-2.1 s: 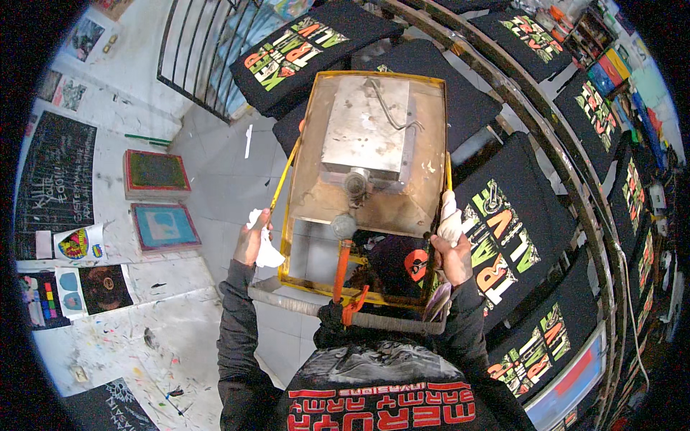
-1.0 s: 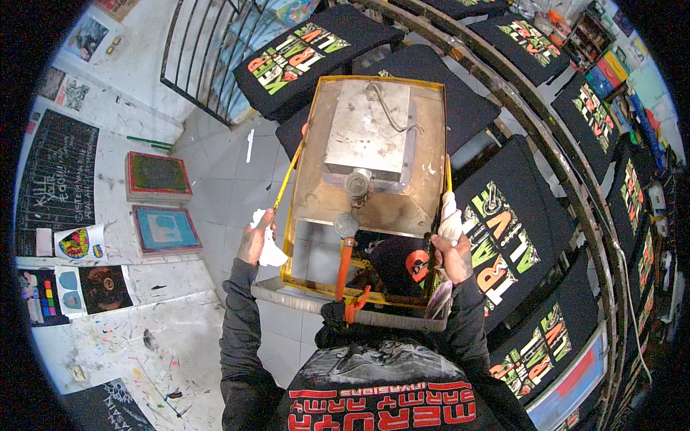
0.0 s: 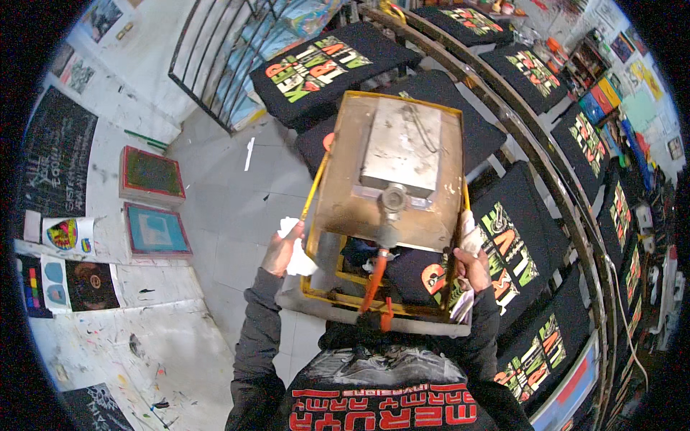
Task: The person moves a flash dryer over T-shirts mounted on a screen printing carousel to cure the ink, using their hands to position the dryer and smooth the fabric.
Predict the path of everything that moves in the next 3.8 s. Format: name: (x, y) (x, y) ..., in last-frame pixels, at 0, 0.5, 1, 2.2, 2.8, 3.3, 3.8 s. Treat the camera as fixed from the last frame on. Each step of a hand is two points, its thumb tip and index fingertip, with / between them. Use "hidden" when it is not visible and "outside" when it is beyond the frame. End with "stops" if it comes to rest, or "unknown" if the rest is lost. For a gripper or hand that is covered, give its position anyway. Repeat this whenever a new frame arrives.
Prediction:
yellow-framed metal flash dryer: (390, 192) (388, 189) (350, 208) (280, 140) (289, 107) (283, 109) (282, 105)
crumpled white rag: (296, 249) (308, 247) (254, 237) (216, 194) (216, 154) (195, 149) (189, 148)
left hand: (301, 223)/(303, 233) (311, 225)/(313, 228) (258, 218)/(265, 222) (217, 170)/(221, 182) (217, 136)/(220, 142) (203, 131)/(203, 141) (198, 128)/(195, 139)
right hand: (457, 253)/(458, 251) (477, 256)/(479, 273) (419, 306)/(426, 308) (358, 171)/(371, 170) (340, 146)/(353, 140) (306, 148)/(323, 146) (295, 142)/(312, 144)

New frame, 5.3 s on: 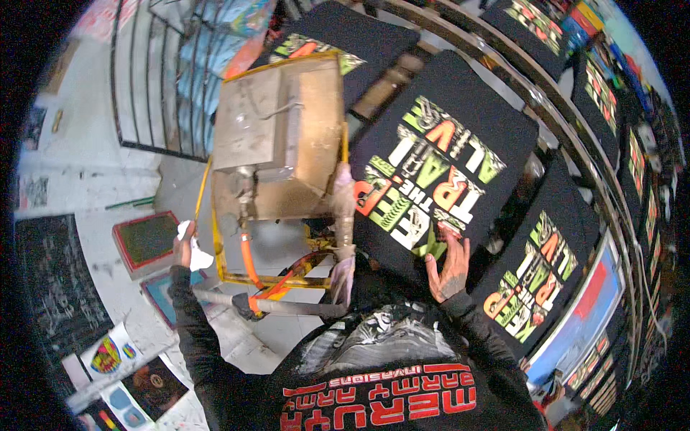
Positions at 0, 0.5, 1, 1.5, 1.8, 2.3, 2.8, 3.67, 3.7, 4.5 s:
yellow-framed metal flash dryer: (275, 172) (277, 166) (275, 162) (265, 171) (237, 192) (196, 182) (184, 143) (201, 57) (201, 55) outside
crumpled white rag: (195, 248) (208, 238) (217, 242) (209, 245) (204, 280) (182, 271) (164, 227) (160, 109) (160, 105) (206, 18)
left hand: (194, 219)/(199, 227) (204, 217)/(208, 227) (209, 219)/(218, 230) (203, 226)/(210, 226) (198, 263)/(205, 265) (171, 254)/(180, 258) (157, 211)/(164, 217) (161, 95)/(164, 102) (163, 89)/(165, 97) (212, 5)/(210, 13)
right hand: (433, 254)/(448, 230) (346, 238)/(363, 215) (366, 232)/(371, 213) (370, 244)/(388, 216) (324, 247)/(333, 217) (264, 194)/(267, 175) (222, 148)/(232, 137) (223, 78)/(237, 71) (226, 75)/(239, 69) (282, 14)/(292, 10)

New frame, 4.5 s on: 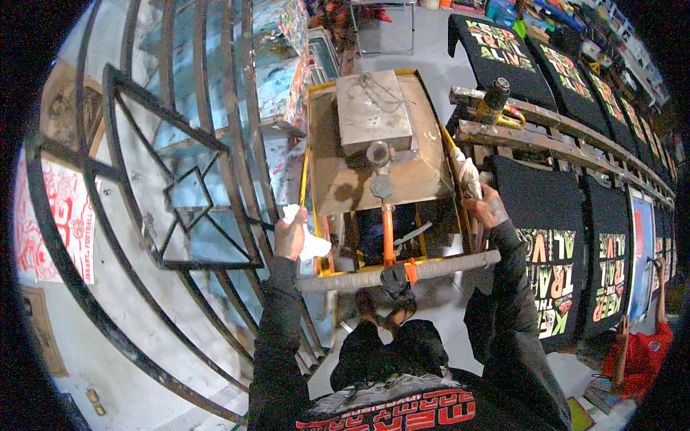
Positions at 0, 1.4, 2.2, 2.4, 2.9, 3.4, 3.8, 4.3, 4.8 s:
yellow-framed metal flash dryer: (379, 162) (389, 53) (416, 33) (424, 27) (439, 27) (457, 33) (459, 28) (458, 32) (460, 38)
crumpled white rag: (306, 234) (321, 72) (352, 25) (361, 19) (384, 9) (411, 6) (409, 4) (409, 7) (393, 4)
left hand: (301, 207)/(302, 220) (327, 59)/(323, 62) (365, 18)/(360, 23) (369, 12)/(364, 16) (396, 6)/(393, 9) (421, 5)/(419, 8) (421, 2)/(417, 6) (421, 5)/(419, 10) outside/(404, 4)
right hand: (467, 200)/(468, 188) (440, 78)/(450, 78) (446, 62)/(453, 64) (438, 49)/(448, 55) (434, 47)/(442, 51) (432, 48)/(440, 52) (431, 43)/(437, 47) (432, 52)/(437, 59) (434, 48)/(440, 55)

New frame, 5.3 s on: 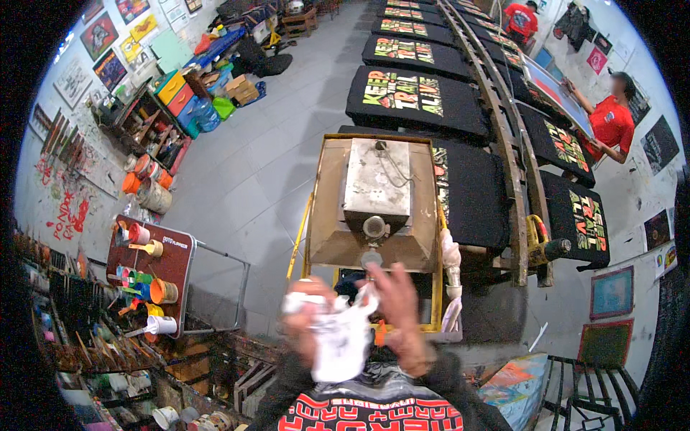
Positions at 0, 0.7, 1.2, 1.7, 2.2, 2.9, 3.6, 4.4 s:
crumpled white rag: (336, 332) (264, 313) (274, 310) (276, 314) (276, 317) (273, 318) (272, 317) (263, 322)
left hand: (291, 307)/(305, 292) (264, 301)/(260, 297) (278, 301)/(267, 293) (279, 306)/(270, 298) (278, 311)/(265, 302) (275, 315)/(266, 303) (275, 313)/(266, 302) (263, 311)/(253, 305)
right hand: (394, 324)/(393, 269) (449, 282)/(462, 261) (438, 289)/(454, 275) (440, 290)/(454, 277) (440, 290)/(454, 280) (441, 293)/(454, 284) (439, 291)/(452, 283) (436, 293)/(455, 271)

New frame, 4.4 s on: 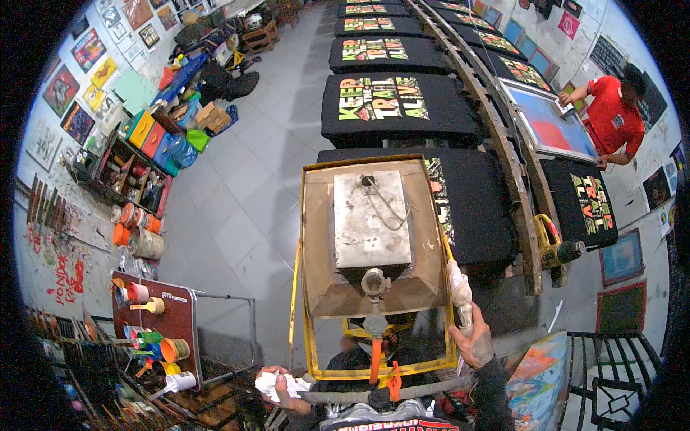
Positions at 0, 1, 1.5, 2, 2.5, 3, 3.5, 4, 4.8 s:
yellow-framed metal flash dryer: (374, 261) (325, 227) (307, 187) (313, 147) (342, 118) (357, 111) (361, 130) (354, 139) (351, 138)
crumpled white rag: (280, 385) (211, 309) (196, 247) (205, 191) (246, 138) (257, 126) (244, 128) (239, 120) (236, 120)
left hand: (277, 376)/(266, 369) (212, 302)/(208, 294) (197, 239)/(196, 233) (208, 185)/(207, 180) (254, 134)/(253, 131) (263, 122)/(263, 121) (247, 117)/(248, 114) (246, 120)/(244, 109) (239, 120)/(243, 113)
right hand: (451, 329)/(469, 301) (389, 326)/(418, 303) (347, 290)/(378, 272) (348, 234)/(375, 221) (375, 200)/(398, 191) (373, 179)/(398, 177) (370, 173)/(388, 182) (357, 269)/(384, 276) (348, 262)/(377, 266)

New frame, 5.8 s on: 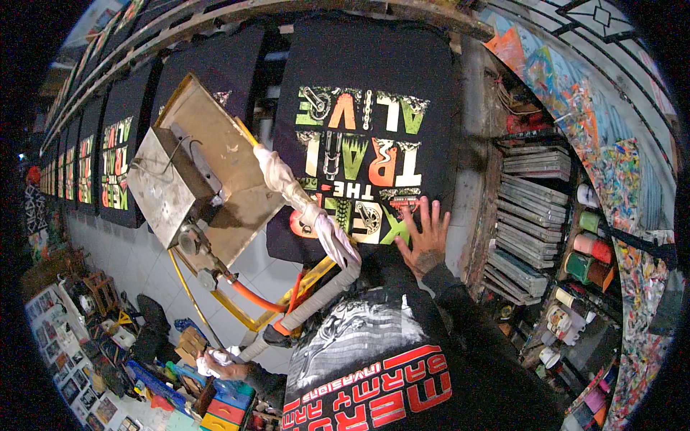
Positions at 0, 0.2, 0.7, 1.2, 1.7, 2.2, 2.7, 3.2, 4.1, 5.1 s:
yellow-framed metal flash dryer: (218, 199) (218, 199) (218, 198) (217, 199) (224, 200) (203, 217) (202, 211) (214, 231) (175, 226) (121, 216)
crumpled white rag: (217, 360) (217, 360) (215, 361) (215, 364) (226, 354) (226, 323) (216, 320) (253, 348) (234, 353) (134, 314)
left hand: (216, 356)/(205, 354) (217, 357)/(206, 354) (217, 357)/(203, 355) (214, 360)/(201, 357) (221, 350)/(212, 350) (225, 317)/(220, 315) (217, 313)/(213, 312) (256, 341)/(253, 340) (227, 347)/(228, 343) (130, 309)/(132, 306)

